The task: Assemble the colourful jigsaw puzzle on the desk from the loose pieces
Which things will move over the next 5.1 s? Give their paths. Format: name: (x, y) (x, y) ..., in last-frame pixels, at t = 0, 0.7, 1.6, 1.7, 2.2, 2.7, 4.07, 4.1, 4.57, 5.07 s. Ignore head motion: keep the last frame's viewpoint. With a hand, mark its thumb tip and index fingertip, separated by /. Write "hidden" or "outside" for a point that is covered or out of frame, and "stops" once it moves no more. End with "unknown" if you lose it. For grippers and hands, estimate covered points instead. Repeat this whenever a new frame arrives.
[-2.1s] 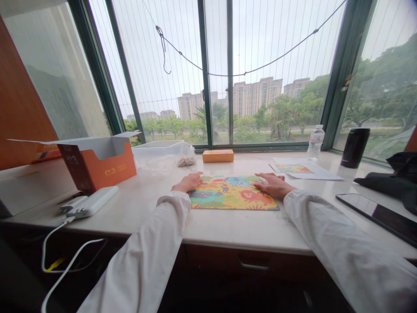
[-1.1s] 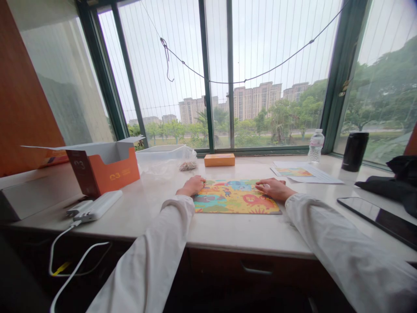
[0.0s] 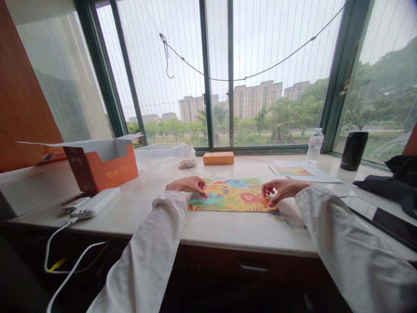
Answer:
colourful jigsaw puzzle: (233, 194) (229, 187) (229, 188) (230, 187) stops
left hand: (208, 199)/(200, 193) (200, 197)/(195, 193) (199, 201)/(202, 192) (200, 200)/(203, 192) (200, 200)/(205, 188) (201, 199)/(206, 188) (207, 196)/(206, 191) (207, 197)/(207, 192) (205, 180)/(204, 179) (195, 177)/(197, 173)
right hand: (270, 208)/(265, 200) (264, 203)/(261, 195) (265, 204)/(262, 197) (265, 203)/(261, 196) (264, 202)/(261, 195) (263, 201)/(253, 189) (257, 197)/(254, 194) (257, 197)/(254, 194) (259, 185)/(259, 182) (258, 179)/(253, 174)

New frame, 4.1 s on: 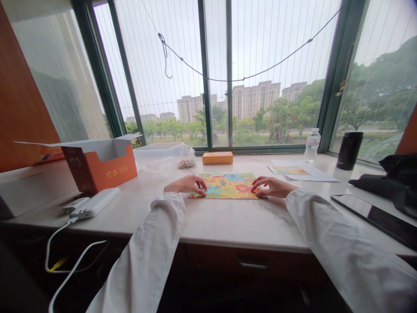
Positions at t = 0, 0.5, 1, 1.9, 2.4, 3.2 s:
left hand: (207, 196)/(206, 191) (204, 180)/(203, 179) (194, 177)/(197, 173) (194, 175)/(194, 172) unknown
right hand: (256, 196)/(252, 193) (258, 184)/(257, 181) (256, 178)/(252, 173) (258, 179)/(256, 175) (257, 180)/(253, 176) (256, 180)/(253, 181)

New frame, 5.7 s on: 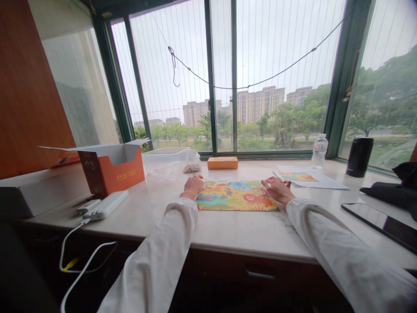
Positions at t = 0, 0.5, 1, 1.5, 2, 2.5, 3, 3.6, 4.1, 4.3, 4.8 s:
left hand: (201, 184)/(202, 180) (202, 184)/(202, 181) (204, 184)/(204, 179) (221, 188)/(220, 182) (224, 191)/(223, 184) (226, 192)/(224, 184) stops

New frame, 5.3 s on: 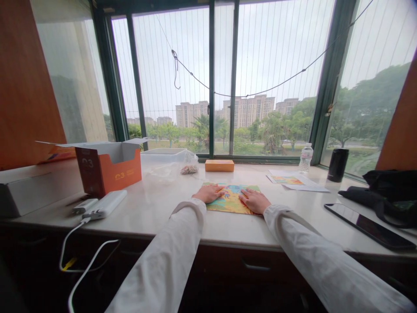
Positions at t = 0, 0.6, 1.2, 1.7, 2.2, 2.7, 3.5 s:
colourful jigsaw puzzle: (229, 198) (231, 198) (230, 199) (226, 194) (223, 194) (214, 192) (215, 188)
left hand: (225, 192)/(225, 187) (216, 185)/(218, 186) (207, 183)/(209, 185) (201, 185)/(201, 184) (200, 185)/(200, 184) (198, 187)/(199, 185) (197, 188)/(196, 186)
right hand: (240, 196)/(241, 190) (246, 192)/(245, 190) (249, 210)/(249, 199) (249, 196)/(256, 199) (246, 198)/(252, 201) (241, 207)/(239, 201) (240, 196)/(236, 197)

